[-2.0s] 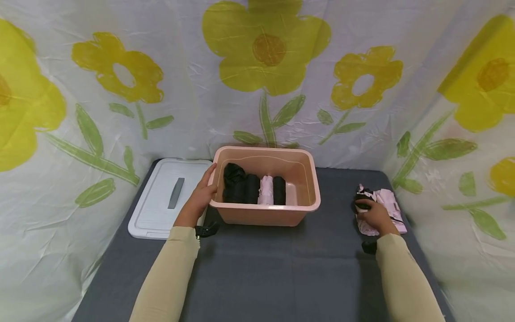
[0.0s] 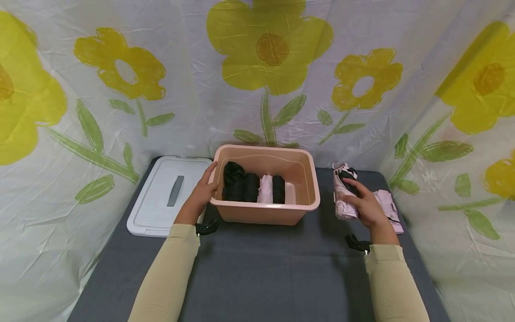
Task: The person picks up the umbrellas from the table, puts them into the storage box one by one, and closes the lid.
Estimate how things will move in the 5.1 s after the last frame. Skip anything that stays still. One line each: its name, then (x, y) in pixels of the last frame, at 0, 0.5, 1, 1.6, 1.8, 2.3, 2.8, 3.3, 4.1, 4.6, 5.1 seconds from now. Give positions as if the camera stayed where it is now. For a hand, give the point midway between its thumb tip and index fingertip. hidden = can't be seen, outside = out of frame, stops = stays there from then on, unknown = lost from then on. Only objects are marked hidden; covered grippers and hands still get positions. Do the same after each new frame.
pink and black folded umbrella: (345, 191) (339, 184) (332, 175) (319, 165) (315, 163) (298, 164) (286, 170) (282, 174) (282, 178) (283, 180) (290, 188)
right hand: (336, 186) (329, 180) (323, 171) (309, 162) (304, 160) (287, 165) (276, 174) (272, 181) (274, 184) (273, 185) (280, 182)

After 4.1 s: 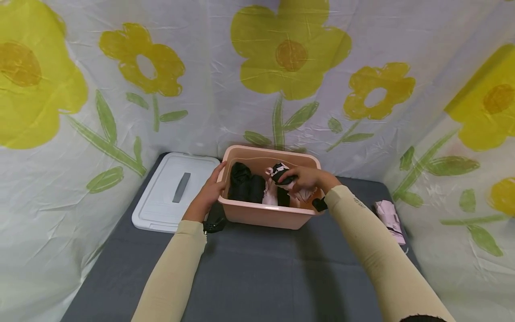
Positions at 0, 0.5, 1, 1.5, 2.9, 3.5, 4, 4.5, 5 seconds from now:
pink and black folded umbrella: (290, 182) (290, 184) (296, 191) stops
right hand: (281, 186) (280, 188) (287, 185) (292, 184) (326, 186) (343, 191) (356, 197) (367, 206) (373, 213)

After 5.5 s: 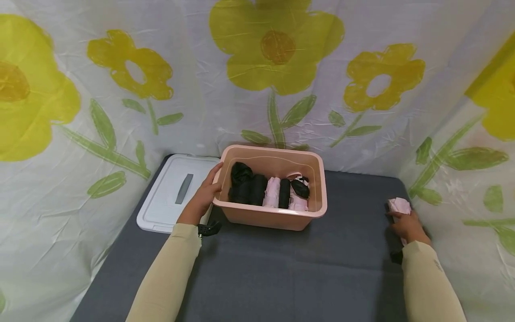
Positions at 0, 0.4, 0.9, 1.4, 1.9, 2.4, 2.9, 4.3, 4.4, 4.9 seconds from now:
pink folded umbrella with thin black strap: (404, 219) (402, 221) (395, 220) (379, 216) (361, 205) (347, 196) (330, 184) (281, 171) (280, 171) (276, 176)
right hand: (386, 219) (384, 221) (380, 220) (366, 209) (351, 199) (337, 191) (319, 180) (274, 176) (273, 176) (267, 179)

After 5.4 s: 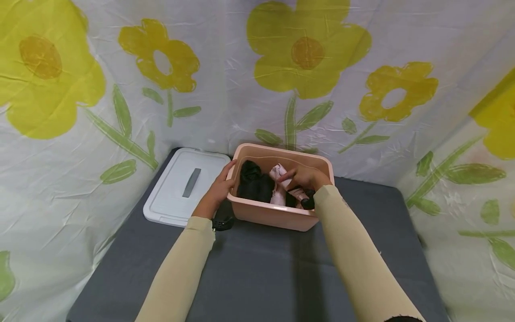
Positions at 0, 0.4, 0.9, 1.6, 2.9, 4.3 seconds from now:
white box lid with gray handle: (190, 185) (190, 185) (190, 185) (190, 185) (190, 186) (180, 190)
left hand: (231, 170) (231, 170) (232, 170) (217, 162) (189, 184) (175, 187)
right hand: (279, 184) (280, 180) (286, 175) (296, 181) (314, 212) (314, 215)

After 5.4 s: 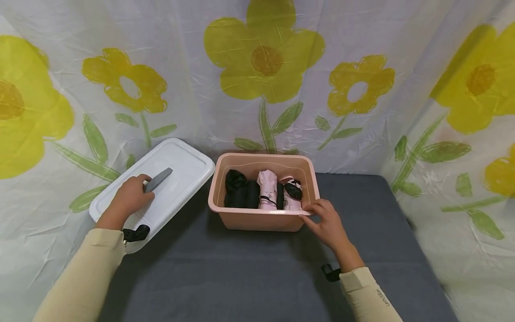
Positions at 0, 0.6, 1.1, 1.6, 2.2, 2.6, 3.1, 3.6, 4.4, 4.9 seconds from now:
white box lid with gray handle: (154, 190) (171, 182) (186, 182) (199, 181) (214, 180) (226, 181) (239, 181) (249, 180) (261, 180) (261, 179)
left hand: (147, 186) (164, 180) (180, 178) (195, 178) (208, 175) (220, 175) (232, 175) (242, 174) (254, 175) (255, 174)
right hand: (297, 214) (296, 215) (296, 215) (299, 214) (302, 213) (303, 213) (306, 211) (309, 207) (315, 203) (311, 202)

